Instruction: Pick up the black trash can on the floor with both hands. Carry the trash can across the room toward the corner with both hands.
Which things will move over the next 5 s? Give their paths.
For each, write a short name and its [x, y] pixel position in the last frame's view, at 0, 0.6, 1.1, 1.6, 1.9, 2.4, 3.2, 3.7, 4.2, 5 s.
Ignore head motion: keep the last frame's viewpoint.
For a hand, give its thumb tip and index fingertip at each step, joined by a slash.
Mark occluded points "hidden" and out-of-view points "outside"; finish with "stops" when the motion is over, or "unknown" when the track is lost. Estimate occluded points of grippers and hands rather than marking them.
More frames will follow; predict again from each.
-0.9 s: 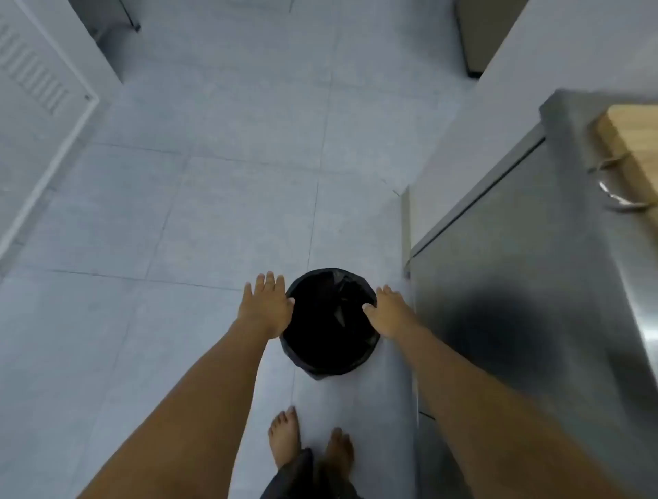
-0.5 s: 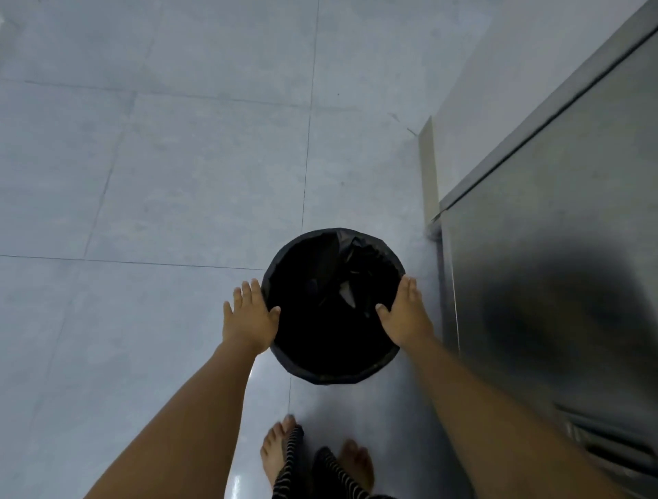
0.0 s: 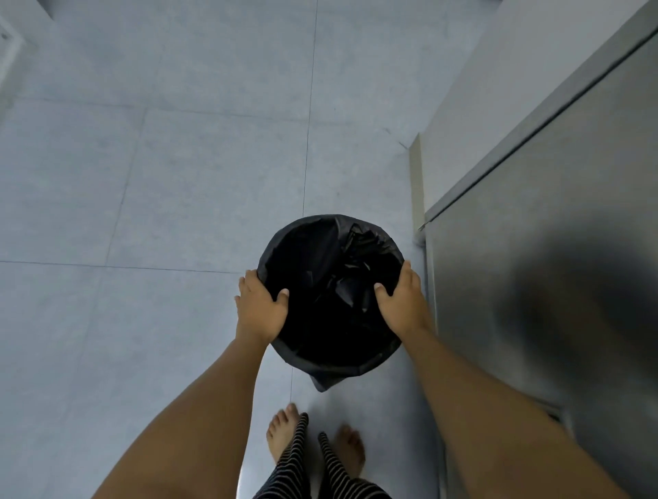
black trash can with bag liner: [330, 296] [363, 133] outside outside outside outside outside outside outside outside
left hand: [286, 290]/[261, 276] [228, 71]/[163, 66] outside outside outside outside outside outside outside outside
right hand: [378, 282]/[409, 258] [501, 78]/[574, 37] outside outside outside outside outside outside outside outside

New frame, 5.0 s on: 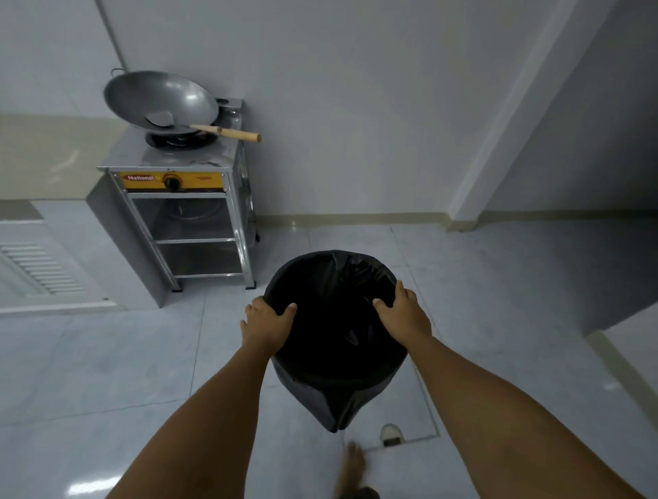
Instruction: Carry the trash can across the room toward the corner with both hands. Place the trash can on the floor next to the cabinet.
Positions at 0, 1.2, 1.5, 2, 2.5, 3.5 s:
black trash can with bag liner: [335, 329] [307, 217] [303, 238] [302, 252] [300, 243] [297, 214]
left hand: [295, 304]/[268, 303] [289, 206]/[272, 216] [286, 232]/[272, 237] [285, 246]/[270, 249] [284, 240]/[273, 237] [283, 213]/[271, 212]
right hand: [376, 297]/[400, 279] [324, 200]/[335, 195] [318, 225]/[327, 218] [317, 242]/[326, 235] [315, 238]/[324, 231] [312, 213]/[316, 211]

